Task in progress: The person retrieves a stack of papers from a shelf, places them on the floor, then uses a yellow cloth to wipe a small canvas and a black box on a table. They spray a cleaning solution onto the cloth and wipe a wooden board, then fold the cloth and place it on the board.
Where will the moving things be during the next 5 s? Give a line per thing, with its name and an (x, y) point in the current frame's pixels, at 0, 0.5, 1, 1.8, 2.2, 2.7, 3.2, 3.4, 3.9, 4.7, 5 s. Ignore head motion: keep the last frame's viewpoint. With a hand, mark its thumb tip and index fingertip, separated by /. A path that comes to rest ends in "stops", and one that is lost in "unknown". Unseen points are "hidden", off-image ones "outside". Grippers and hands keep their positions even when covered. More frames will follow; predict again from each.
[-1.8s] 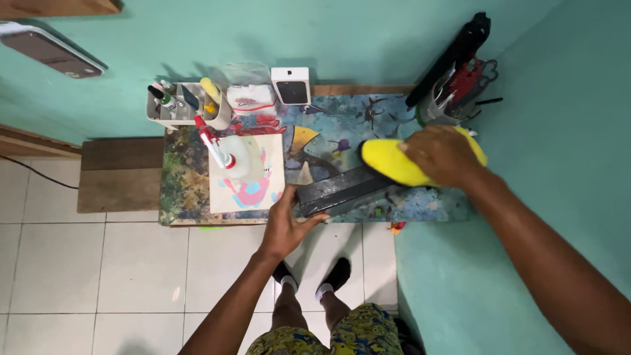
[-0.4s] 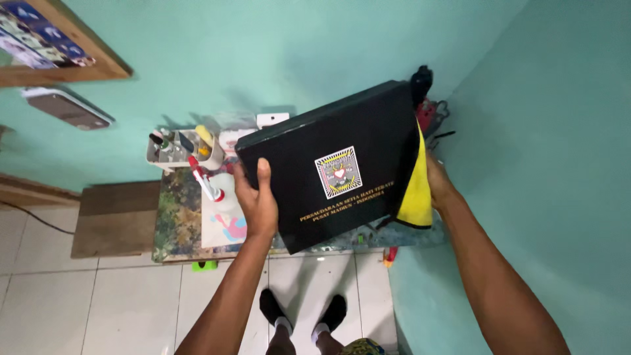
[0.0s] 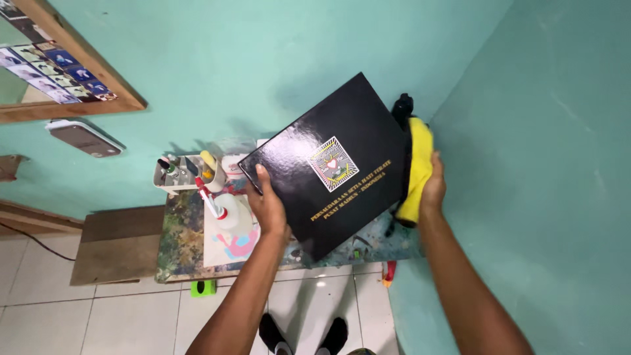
black box with emblem: (327, 166) (340, 149) (338, 146) (361, 110) (342, 132) (318, 133) (324, 133) (324, 136) (335, 160) (365, 181) (362, 171)
yellow cloth: (416, 173) (360, 226) (395, 147) (434, 177) (466, 116) (375, 198) (430, 125) (434, 127) (423, 156) (435, 208) (426, 201)
left hand: (258, 168)/(258, 168) (259, 176)/(260, 177) (262, 179)/(272, 182) (243, 185)/(272, 169) (272, 131)/(285, 128) (248, 151)/(266, 146) (267, 151)/(254, 133) (273, 141)/(253, 117) (363, 156)/(355, 97) (309, 193)/(313, 163) (308, 185)/(310, 154)
right hand: (439, 152)/(421, 146) (354, 219)/(375, 209) (391, 134)/(406, 124) (431, 162)/(432, 154) (469, 95)/(452, 104) (377, 188)/(367, 188) (445, 102)/(422, 108) (440, 103)/(434, 111) (394, 165)/(416, 82) (415, 193)/(426, 165) (404, 189)/(412, 170)

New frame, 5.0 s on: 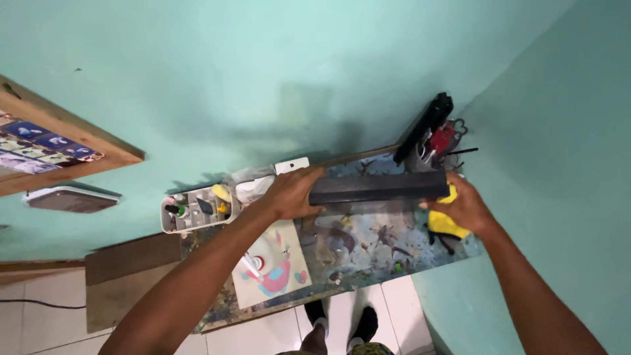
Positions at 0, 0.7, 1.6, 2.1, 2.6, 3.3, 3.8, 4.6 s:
black box with emblem: (380, 192) (384, 165) (369, 164) (367, 162) (365, 162) (361, 160) (361, 146) (361, 146)
yellow cloth: (447, 219) (452, 192) (439, 185) (438, 185) (436, 185) (432, 182) (441, 187) (376, 223)
left hand: (321, 209)/(322, 176) (328, 183)/(327, 149) (319, 180)/(317, 145) (317, 180)/(317, 144) (317, 181)/(314, 147) (318, 178)/(317, 139) (306, 176)/(299, 136) (359, 244)/(354, 235)
right hand: (422, 206)/(429, 185) (429, 175)/(435, 148) (417, 168)/(419, 142) (415, 167)/(416, 139) (412, 165)/(416, 138) (413, 160)/(419, 136) (426, 166)/(434, 144) (380, 216)/(374, 196)

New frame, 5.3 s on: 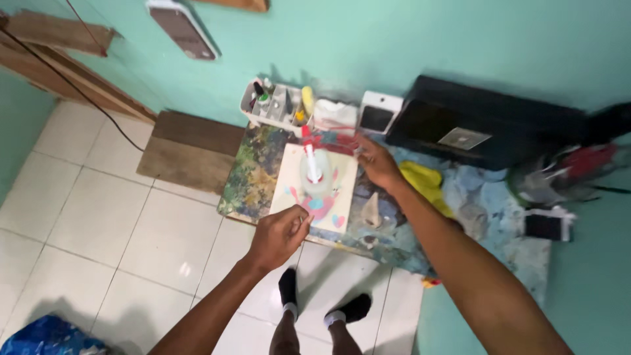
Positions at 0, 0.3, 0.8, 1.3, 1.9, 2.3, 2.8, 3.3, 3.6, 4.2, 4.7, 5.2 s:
spray bottle with red nozzle: (315, 170) (315, 170) (312, 140) (291, 132) (254, 128) (253, 123) (257, 139) stops
handprint canvas: (314, 189) (314, 189) (314, 189) (314, 189) (314, 189) (314, 189) (314, 189) (324, 170) (335, 175) (508, 129) outside (596, 66)
left hand: (308, 219)/(304, 218) (287, 199)/(281, 193) (324, 176)/(306, 118) (306, 166)/(291, 118) (271, 159)/(253, 116) (270, 156)/(254, 111) (269, 172)/(246, 145) (286, 187)/(281, 171) (288, 192)/(283, 174) (399, 142)/(408, 124) (560, 66)/(570, 38) (525, 78)/(528, 61)
right hand: (357, 157)/(356, 135) (360, 144)/(362, 121) (360, 172)/(364, 152) (358, 179)/(360, 162) (358, 171)/(360, 158) (359, 178)/(362, 163) (362, 183)/(368, 169) (358, 186)/(361, 177) (369, 193)/(374, 184) (572, 197)/(604, 174) outside outside

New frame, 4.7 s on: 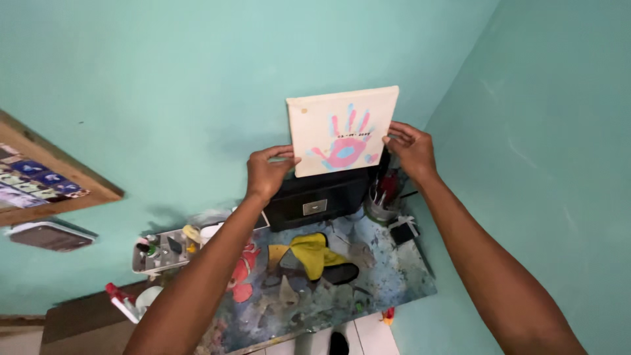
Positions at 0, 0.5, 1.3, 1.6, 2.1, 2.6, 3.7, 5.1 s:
yellow cloth: (315, 256) (315, 256) (315, 256) (315, 256) (315, 256) (320, 246) (308, 245) (303, 249)
handprint canvas: (342, 132) (330, 142) (329, 146) (328, 143) (335, 155) (335, 155) (335, 155) hidden
small beige seashell: (288, 292) (288, 292) (288, 292) (288, 292) (288, 292) (288, 292) (247, 258) (190, 258)
left hand: (299, 159)/(295, 148) (298, 166)/(294, 159) (299, 169)/(294, 161) (297, 168)/(292, 158) (289, 196)/(282, 200) (270, 301)/(264, 298) (243, 294)/(241, 287) (248, 305)/(248, 300)
right hand: (384, 139)/(387, 124) (373, 139)/(373, 127) (371, 142)/(370, 131) (371, 141)/(370, 129) (337, 213)/(338, 197) (313, 253)/(311, 235) (257, 263)/(259, 260) (296, 257)/(293, 242)

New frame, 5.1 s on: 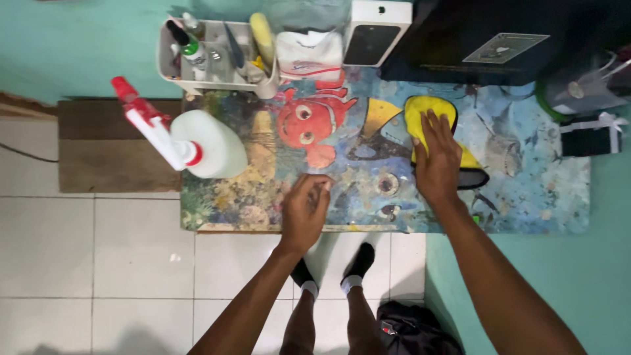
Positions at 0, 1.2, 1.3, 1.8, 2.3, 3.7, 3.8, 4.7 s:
yellow cloth: (439, 138) (417, 164) (382, 175) (224, 239) (333, 150) (174, 211) (140, 222) (209, 156)
spray bottle with red nozzle: (202, 146) (220, 152) (215, 155) (62, 212) (9, 313) outside outside (29, 237)
left hand: (327, 188)/(330, 183) (258, 139)/(220, 119) (244, 143)/(214, 118) (98, 170)/(63, 150) (47, 268)/outside (33, 287)/(10, 255) (33, 281)/(11, 251) (60, 241)/(57, 222)
right hand: (417, 143)/(424, 116) (391, 167)/(406, 140) (357, 181)/(366, 152) (233, 252)/(205, 237) (315, 157)/(320, 128) (170, 214)/(147, 193) (143, 224)/(120, 205) (199, 156)/(199, 143)

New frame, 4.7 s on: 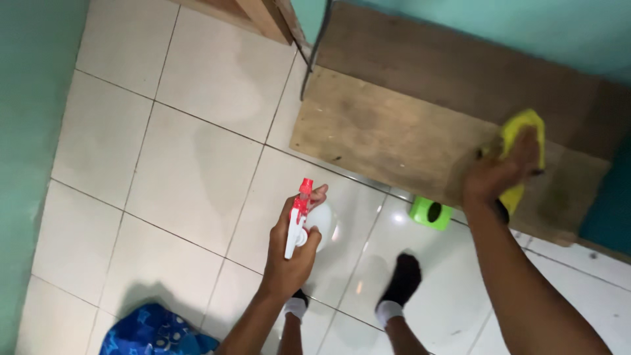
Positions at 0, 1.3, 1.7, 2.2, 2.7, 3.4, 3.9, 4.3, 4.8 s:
yellow cloth: (518, 153) (322, 90) (535, 109) (416, 214) (490, 190) hidden hidden hidden hidden
spray bottle with red nozzle: (310, 227) (285, 212) (308, 210) (361, 235) (273, 341) hidden hidden hidden hidden
left hand: (313, 232)/(319, 196) (289, 217)/(299, 187) (311, 219)/(321, 190) (363, 243)/(380, 211) (280, 352)/(301, 287) unknown
right hand: (497, 146)/(524, 128) (326, 97)/(307, 81) (535, 117)/(531, 99) (432, 236)/(428, 215) (457, 206)/(466, 171) unknown

